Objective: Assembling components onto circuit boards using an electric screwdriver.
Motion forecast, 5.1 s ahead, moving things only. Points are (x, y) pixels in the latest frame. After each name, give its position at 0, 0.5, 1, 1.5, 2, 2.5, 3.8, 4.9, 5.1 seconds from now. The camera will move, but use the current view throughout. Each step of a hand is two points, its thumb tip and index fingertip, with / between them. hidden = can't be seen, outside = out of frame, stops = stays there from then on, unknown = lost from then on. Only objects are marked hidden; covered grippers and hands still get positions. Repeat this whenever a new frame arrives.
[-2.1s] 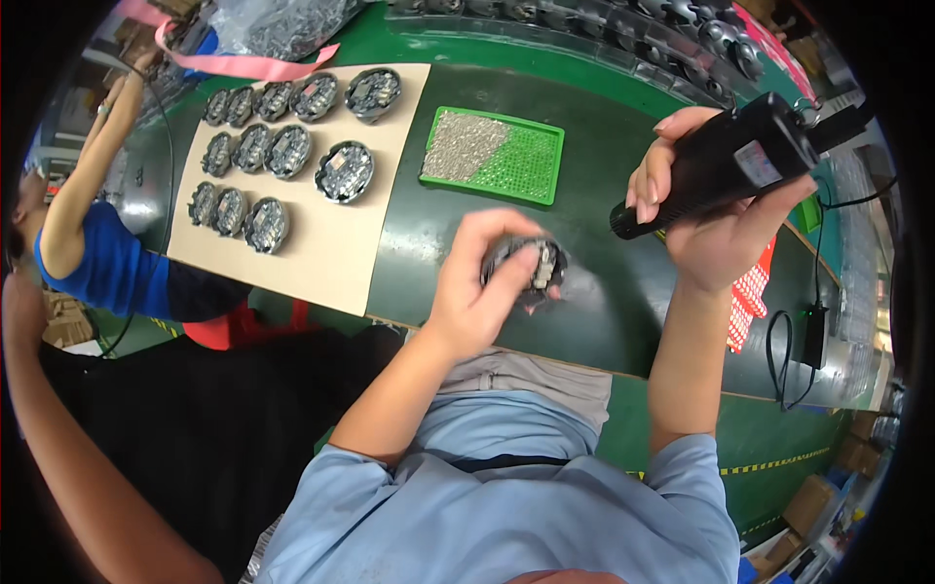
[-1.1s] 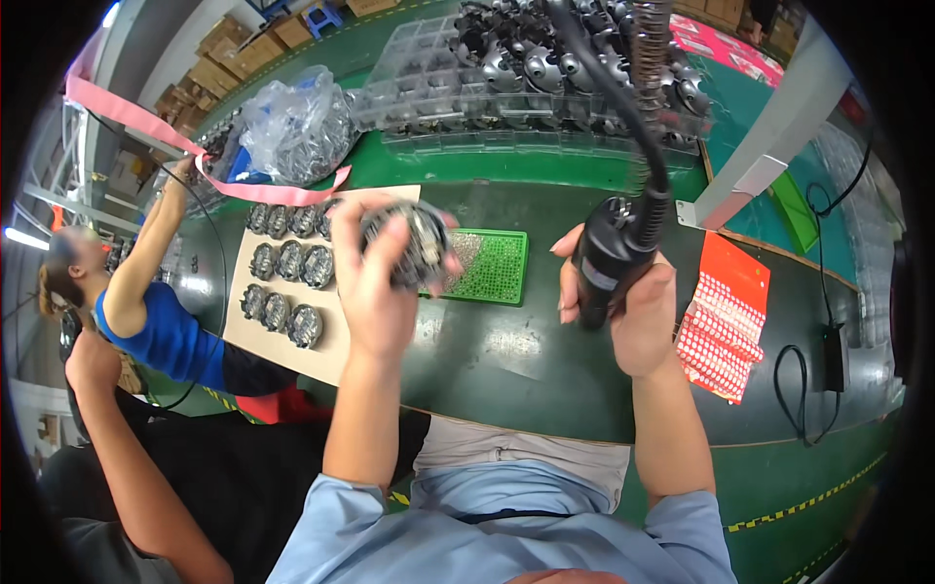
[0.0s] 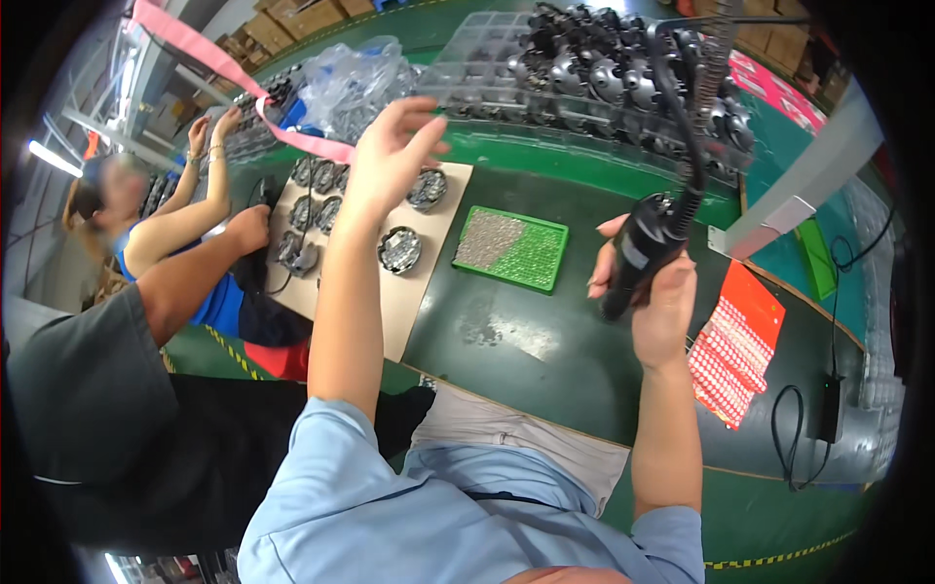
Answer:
round gray housing with circuit board: (399, 250) (399, 255) (479, 319) (526, 336) (521, 348) (505, 341) (489, 364) (494, 319) (503, 316)
black electric screwdriver: (643, 251) (653, 211) (611, 162) (611, 162) (611, 162) (611, 162) (611, 162) (563, 199) (555, 203)
left hand: (446, 125)/(435, 106) (417, 280)/(401, 248) (493, 361)/(474, 317) (526, 370)/(505, 294) (518, 331)/(550, 334) (504, 323)/(526, 321) (499, 370)/(508, 331) (499, 304)/(506, 285) (507, 299)/(515, 285)
right hand: (691, 269)/(608, 225) (603, 250)/(631, 195) (610, 264)/(635, 236) (544, 336)/(548, 310) (536, 342)/(541, 318) (521, 341)/(523, 313) (565, 323)/(591, 294) (637, 120)/(519, 137) (585, 134)/(509, 149)

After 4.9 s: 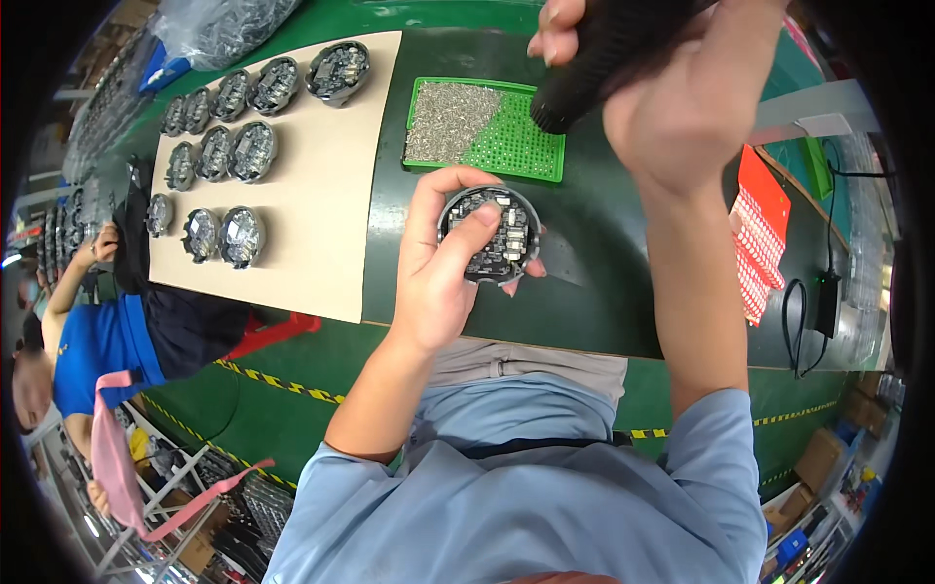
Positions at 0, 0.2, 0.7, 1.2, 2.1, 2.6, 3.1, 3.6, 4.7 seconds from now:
round gray housing with circuit board: (489, 234) (501, 226) (502, 221) (512, 218) (515, 218) (493, 221) (489, 217) (500, 213) hidden
black electric screwdriver: (621, 44) (602, 49) (596, 58) (702, 95) (679, 40) (754, 51) (622, 43) (619, 69) (682, 78)
left hand: (489, 208)/(489, 178) (496, 198)/(500, 176) (501, 192)/(520, 169) (509, 191)/(532, 174) (512, 191)/(531, 173) (492, 198)/(502, 165) (489, 189)/(491, 165) (499, 185)/(513, 162) unknown

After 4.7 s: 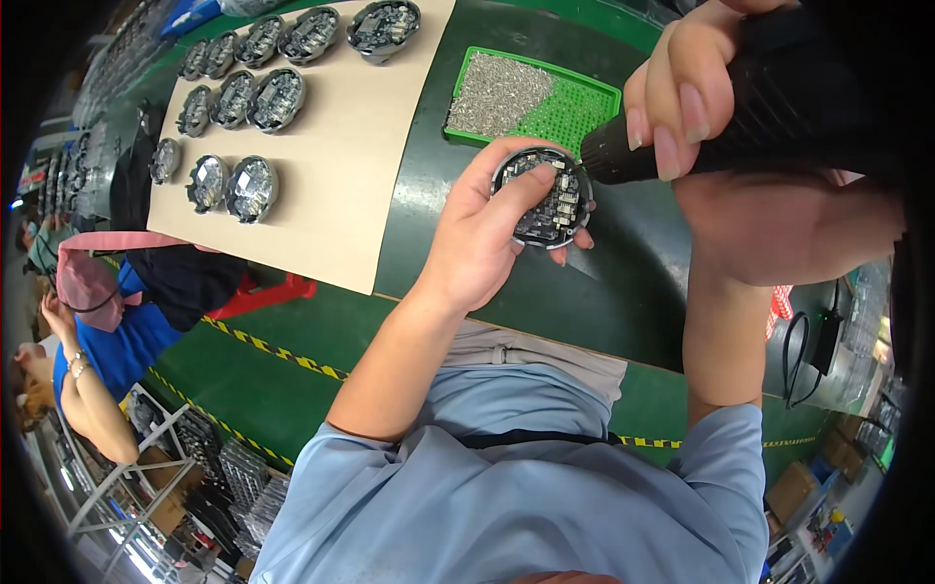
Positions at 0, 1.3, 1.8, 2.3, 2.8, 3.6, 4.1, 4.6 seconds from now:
round gray housing with circuit board: hidden (529, 198) (534, 195) (538, 195) (541, 196) (550, 222) (590, 377) (554, 427)
black electric screwdriver: (760, 105) (718, 48) (702, 50) (782, 117) (750, 108) (790, 115) (771, 87) (666, 12)

